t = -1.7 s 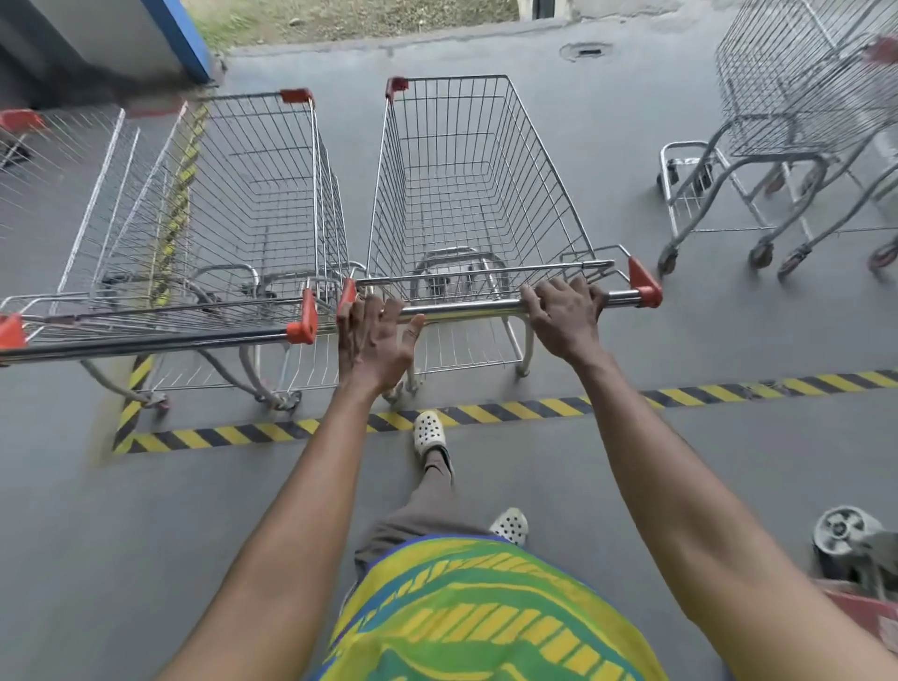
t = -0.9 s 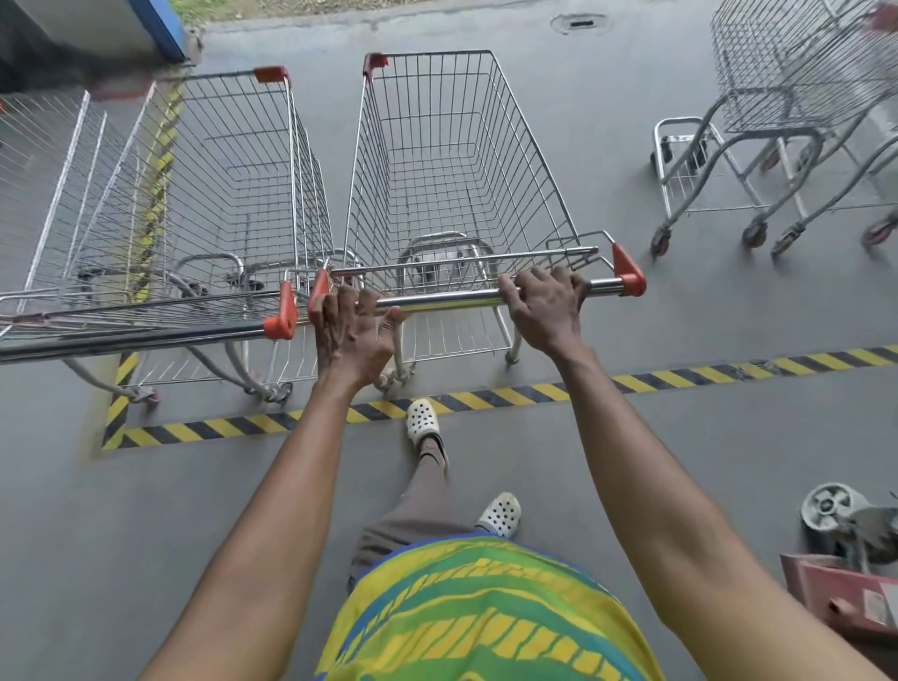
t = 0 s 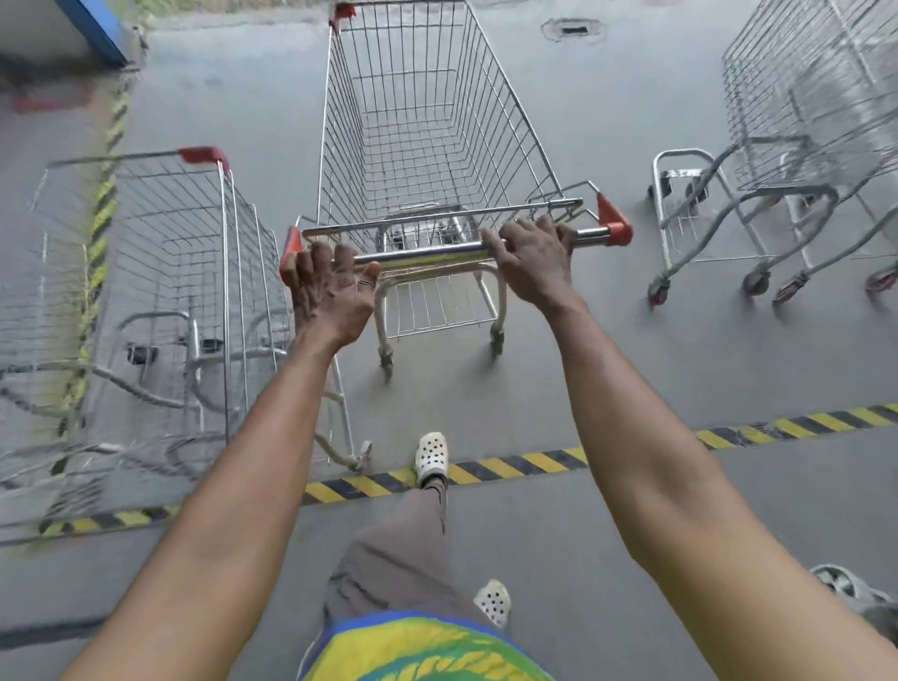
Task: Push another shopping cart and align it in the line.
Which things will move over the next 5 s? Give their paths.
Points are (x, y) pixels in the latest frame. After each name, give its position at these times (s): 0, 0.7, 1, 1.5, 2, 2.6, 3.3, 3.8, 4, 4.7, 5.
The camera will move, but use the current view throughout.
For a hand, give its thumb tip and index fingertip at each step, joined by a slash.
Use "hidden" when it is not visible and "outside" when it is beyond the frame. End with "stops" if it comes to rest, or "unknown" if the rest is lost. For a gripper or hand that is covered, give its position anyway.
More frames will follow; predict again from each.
wire shopping cart with one red front corner: (428, 154) (443, 179) (455, 284) (450, 396) (434, 428) (418, 451) (404, 460) (403, 444) (401, 447) (394, 463) (392, 453)
left hand: (375, 267)/(347, 270) (380, 292)/(355, 265) (395, 408)/(359, 365) (372, 525)/(351, 487) (362, 556)/(338, 518) (351, 593)/(327, 552) (336, 603)/(308, 570) (358, 659)/(362, 642) (301, 634)/(312, 625) (192, 609)/(228, 546) (191, 592)/(234, 532)
right hand: (488, 231)/(497, 254) (501, 263)/(512, 296) (520, 367)/(533, 393) (510, 481)/(528, 506) (502, 517)/(521, 538) (492, 539)/(511, 552) (479, 549)/(498, 569) (481, 543)/(500, 559) (480, 547)/(499, 563) (477, 555)/(499, 572) (474, 553)/(496, 566)

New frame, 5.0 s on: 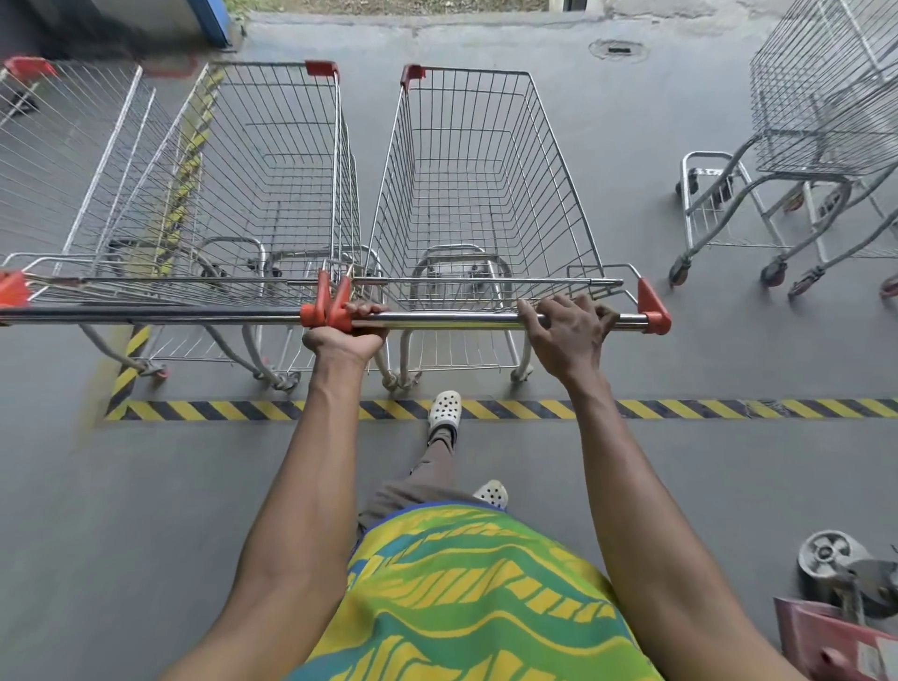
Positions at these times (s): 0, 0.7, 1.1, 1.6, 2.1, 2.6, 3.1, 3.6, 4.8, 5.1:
left hand: (313, 310)/(347, 277) (317, 320)/(343, 283) (305, 332)/(332, 279) (303, 342)/(335, 298) (297, 332)/(318, 281) (301, 327)/(316, 287) (370, 353)/(382, 351) (436, 324)/(429, 317) (433, 323)/(424, 312) (434, 319)/(425, 309)
right hand: (524, 300)/(535, 332) (527, 297)/(538, 327) (526, 297)/(536, 324) (532, 298)/(536, 308) (543, 303)/(547, 305) stops

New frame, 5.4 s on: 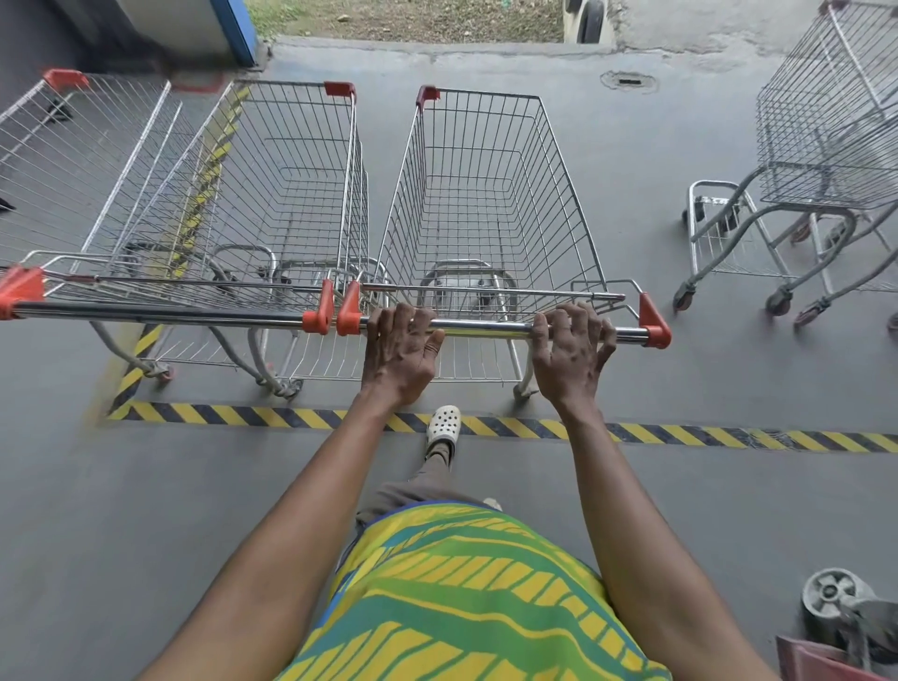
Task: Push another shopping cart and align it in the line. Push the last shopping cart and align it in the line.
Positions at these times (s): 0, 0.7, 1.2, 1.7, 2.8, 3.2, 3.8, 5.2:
wire shopping cart with one red front corner: (480, 233) (478, 231) (482, 230) (485, 231) (394, 269) stops
wire shopping cart with two red front corners: (828, 135) (828, 135) (828, 135) (828, 135) (828, 135) (828, 135) (828, 135) outside
left hand: (434, 332)/(428, 323) (396, 320)/(399, 315) (360, 275)/(339, 271) (470, 333)/(443, 301) (759, 279)/(746, 266) (824, 258)/(805, 279) outside outside
right hand: (544, 319)/(543, 327) (536, 321)/(534, 318) (543, 319)/(543, 319) (551, 317)/(550, 317) (869, 318)/(856, 323) (890, 300)/(883, 305) outside outside

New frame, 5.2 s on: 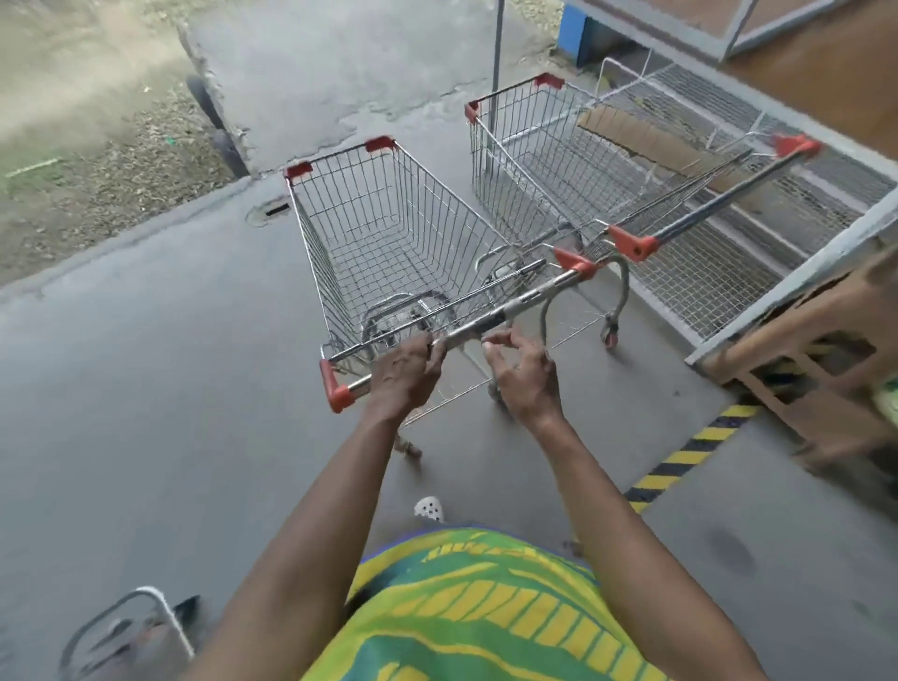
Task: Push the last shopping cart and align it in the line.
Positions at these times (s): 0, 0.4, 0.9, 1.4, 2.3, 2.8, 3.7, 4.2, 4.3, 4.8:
wire shopping cart with two red front corners: (407, 267) (396, 301) (355, 404) (268, 441) (175, 375) (192, 308) (137, 246) (119, 299) (117, 311) (116, 366)
left hand: (444, 336)/(429, 358) (376, 406)/(373, 421) (262, 641)/(273, 670) outside (49, 524)/(71, 540) (28, 403)/(50, 429) outside outside outside outside
right hand: (490, 346)/(486, 343) (525, 426)/(521, 418) (436, 658)/(435, 613) (398, 572)/(411, 570) (187, 476)/(204, 455) (103, 392)/(165, 374) (18, 278)/(83, 273) outside/(58, 360) outside/(53, 385) outside/(65, 488)

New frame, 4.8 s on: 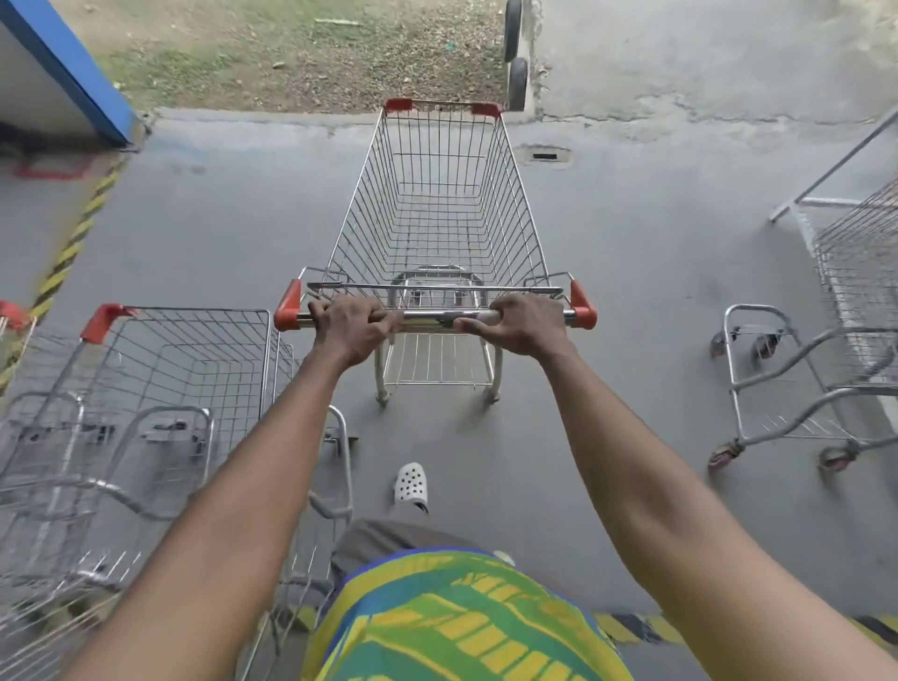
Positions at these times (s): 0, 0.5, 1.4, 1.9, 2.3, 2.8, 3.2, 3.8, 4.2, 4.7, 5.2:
wire shopping cart with two red front corners: (439, 232) (471, 360) (490, 641) outside outside outside outside outside outside (516, 640) (540, 565)
left hand: (399, 307)/(372, 332) (418, 459)/(389, 488) outside outside outside outside outside outside outside outside (442, 657)/(446, 640)
right hand: (458, 323)/(507, 329) (490, 475)/(543, 467) outside outside outside outside outside outside outside outside outside/(634, 663)

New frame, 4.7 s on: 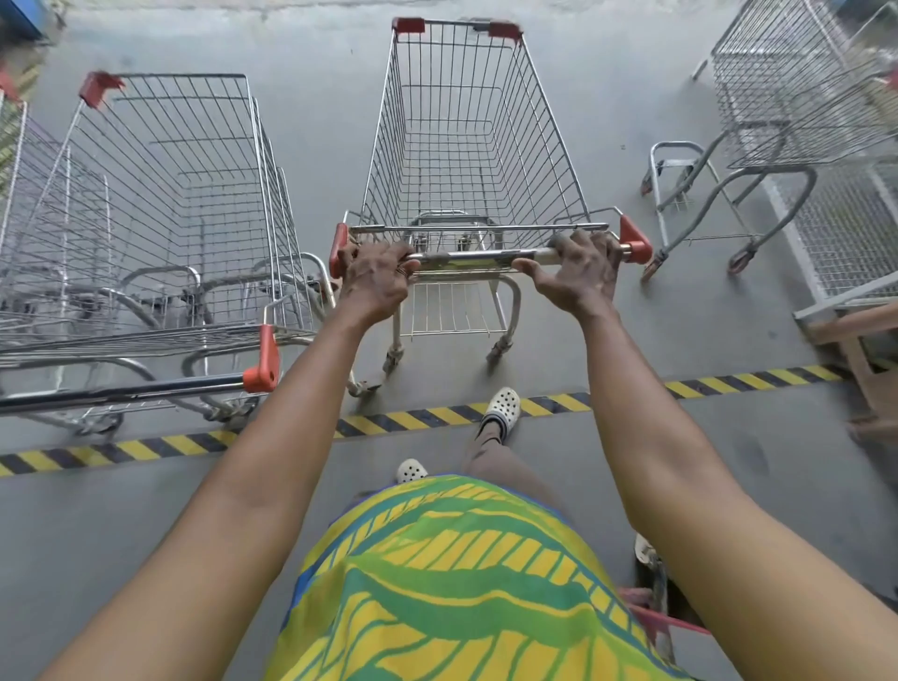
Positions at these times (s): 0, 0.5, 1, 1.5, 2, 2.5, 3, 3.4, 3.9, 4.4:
wire shopping cart with two red front corners: (466, 168) (479, 134) (484, 56) (475, 75) (461, 155) (437, 195) (444, 203) (447, 213) (449, 220) (449, 221)
left hand: (406, 261)/(411, 259) (421, 222)/(423, 224) (417, 140)/(415, 148) (408, 159)/(404, 176) (401, 248)/(392, 267) (389, 298)/(378, 300) (399, 306)/(388, 306) (396, 326)/(386, 323) (397, 340)/(389, 329) (397, 340)/(392, 332)
right hand: (520, 260)/(549, 255) (529, 222)/(552, 227) (510, 142)/(532, 151) (504, 163)/(529, 171) (507, 250)/(530, 245) (499, 289)/(526, 284) (506, 300)/(536, 295) (511, 313)/(542, 311) (514, 326)/(546, 321) (515, 330)/(548, 327)

